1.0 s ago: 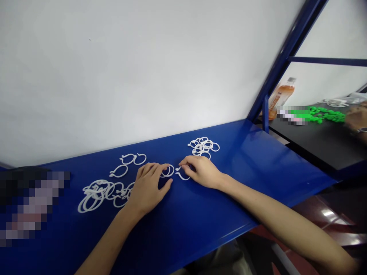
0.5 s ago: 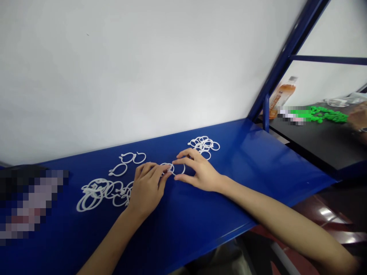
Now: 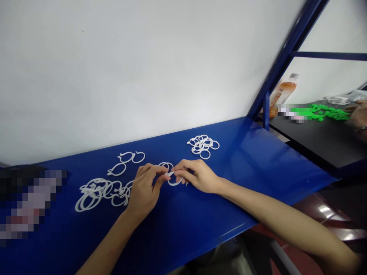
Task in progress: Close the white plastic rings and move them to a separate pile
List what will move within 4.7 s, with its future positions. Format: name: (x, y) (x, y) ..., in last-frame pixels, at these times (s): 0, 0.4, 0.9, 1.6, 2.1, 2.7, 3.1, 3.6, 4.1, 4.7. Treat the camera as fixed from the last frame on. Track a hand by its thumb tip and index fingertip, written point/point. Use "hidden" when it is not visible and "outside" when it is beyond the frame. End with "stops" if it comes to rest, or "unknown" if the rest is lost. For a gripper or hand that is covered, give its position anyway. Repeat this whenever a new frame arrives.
white plastic ring: (174, 178) (175, 184) (174, 185) (181, 179) (212, 152) (212, 153) hidden hidden hidden hidden
white plastic ring: (167, 169) (167, 169) (167, 169) (167, 169) (167, 169) (168, 168) (175, 175) (177, 168) (178, 173) (179, 183)
white plastic ring: (163, 168) (163, 168) (163, 168) (163, 168) (163, 168) (165, 168) (172, 172) (164, 170) stops
left hand: (168, 173)/(167, 172) (170, 178)/(170, 178) (169, 179)/(172, 179) (173, 177)/(174, 175) (166, 174)/(165, 162) (169, 173)/(165, 161) (174, 178)/(172, 163) (167, 175)/(168, 163) (171, 175)/(172, 170) (168, 176)/(174, 180)
right hand: (176, 173)/(173, 175) (173, 178)/(173, 180) (173, 178)/(171, 179) (178, 173)/(176, 174) (213, 149)/(212, 150) (215, 143)/(214, 144) (181, 170)/(182, 166) (181, 176)/(180, 174) (182, 168)/(176, 167) (178, 178)/(177, 181)

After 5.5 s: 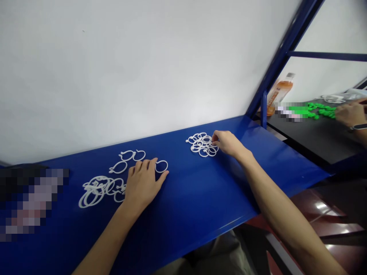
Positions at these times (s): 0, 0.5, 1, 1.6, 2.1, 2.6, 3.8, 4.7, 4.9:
white plastic ring: (161, 167) (174, 167) (178, 178) (179, 182) (170, 174) (195, 144) hidden hidden hidden
white plastic ring: (139, 156) (139, 156) (139, 156) (139, 156) (139, 156) (139, 156) (179, 168) (178, 179) (179, 179)
left hand: (165, 170)/(156, 159) (173, 173)/(169, 157) (173, 172)/(175, 172) (171, 172)/(172, 180) (164, 165)/(168, 168) (151, 164)/(148, 161) (171, 171)/(169, 159) (166, 173)/(173, 177) (165, 174)/(173, 178)
right hand: (215, 143)/(213, 142) (184, 159)/(185, 154) (179, 172)/(177, 174) (178, 177)/(175, 178) (177, 176)/(173, 175) (191, 149)/(191, 148) (182, 166)/(176, 162) (179, 172)/(181, 176) (180, 173)/(180, 176)

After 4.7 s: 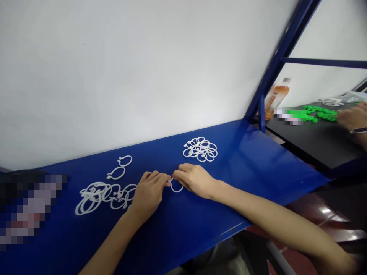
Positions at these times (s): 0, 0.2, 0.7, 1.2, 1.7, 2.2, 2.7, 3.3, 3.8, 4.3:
white plastic ring: (177, 184) (178, 185) (177, 185) (175, 183) (188, 160) (203, 157) hidden hidden hidden hidden
white plastic ring: (125, 161) (125, 161) (125, 161) (125, 161) (125, 161) (151, 168) (166, 168) (173, 186) (173, 176) (171, 187)
left hand: (164, 179)/(171, 182) (163, 180)/(171, 184) (163, 180)/(172, 182) (163, 176)/(167, 180) (155, 168)/(152, 163) (158, 173)/(160, 172) (166, 177)/(169, 180) (170, 174)/(171, 176) (167, 172)/(167, 172) (165, 175)/(164, 182)
right hand: (177, 178)/(179, 181) (178, 179)/(178, 181) (177, 178)/(178, 181) (175, 177)/(177, 179) (193, 156)/(184, 155) (203, 152)/(201, 153) (185, 158)/(186, 158) (172, 178)/(172, 181) (174, 172)/(172, 171) (171, 183)/(171, 186)

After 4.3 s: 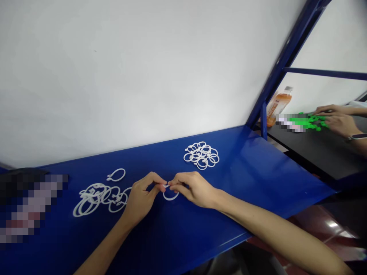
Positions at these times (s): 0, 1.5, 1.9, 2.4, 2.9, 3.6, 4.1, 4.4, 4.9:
white plastic ring: (118, 175) (118, 175) (118, 175) (118, 175) (118, 175) (139, 173) (171, 176) (172, 181) (169, 198)
white plastic ring: hidden (174, 182) (172, 181) (170, 196) (172, 192) (216, 151) hidden hidden hidden
left hand: (164, 180)/(163, 186) (165, 181)/(169, 176) (171, 186)/(170, 186) (169, 186)/(166, 183) (164, 181)/(162, 177) (143, 175)/(139, 174) (166, 184)/(168, 185) (166, 180)/(164, 170) (165, 181)/(167, 187)
right hand: (171, 188)/(170, 191) (176, 175)/(177, 177) (175, 172)/(173, 176) (172, 191)/(167, 193) (171, 187)/(166, 184) (211, 146)/(211, 147) (175, 172)/(174, 169) (176, 176)/(172, 175) (172, 190)/(169, 195)

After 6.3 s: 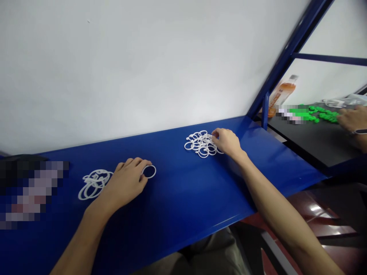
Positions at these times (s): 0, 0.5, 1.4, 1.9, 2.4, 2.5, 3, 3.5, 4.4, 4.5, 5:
white plastic ring: (149, 171) (154, 169) (156, 160) (171, 166) (178, 168) (177, 168) (176, 183) (212, 139) hidden hidden hidden
white plastic ring: hidden hidden hidden (121, 178) (121, 178) (121, 178) (121, 178) (137, 173) (158, 167) (160, 166) (169, 170)
white plastic ring: hidden hidden hidden hidden (125, 185) (125, 185) (125, 185) (139, 180) (156, 173) (158, 172) (165, 172)
left hand: (143, 173)/(150, 167) (148, 172)/(153, 169) (151, 160)/(149, 150) (164, 166)/(162, 160) (170, 169)/(172, 168) (170, 168)/(171, 167) (168, 171)/(170, 177) (154, 164)/(144, 158) (161, 172)/(162, 161) (162, 172)/(163, 161) (170, 174)/(173, 159)
right hand: (214, 136)/(213, 136) (214, 137)/(214, 137) (222, 137)/(220, 138) (175, 180)/(171, 155) (175, 170)/(171, 167) (178, 165)/(173, 162) (175, 178)/(178, 181) (209, 133)/(208, 135) (217, 131)/(215, 132) (217, 132)/(216, 130) (175, 180)/(170, 165)

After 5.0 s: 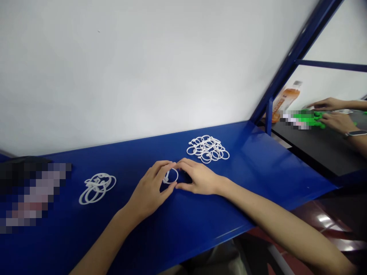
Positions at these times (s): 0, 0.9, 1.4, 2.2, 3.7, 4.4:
white plastic ring: (171, 176) (174, 178) (177, 175) (180, 177) (184, 178) (217, 144)
white plastic ring: (167, 178) (171, 182) (165, 176) (161, 179) hidden (159, 174)
left hand: (172, 180)/(176, 164) (170, 177)/(173, 158) (165, 169)/(165, 161) (168, 176)/(175, 166) (173, 174)/(173, 172) (162, 175)/(164, 170)
right hand: (177, 187)/(173, 170) (178, 177)/(171, 163) (179, 173)/(173, 168) (180, 171)/(172, 165) (180, 174)/(176, 174) (212, 143)/(212, 141)

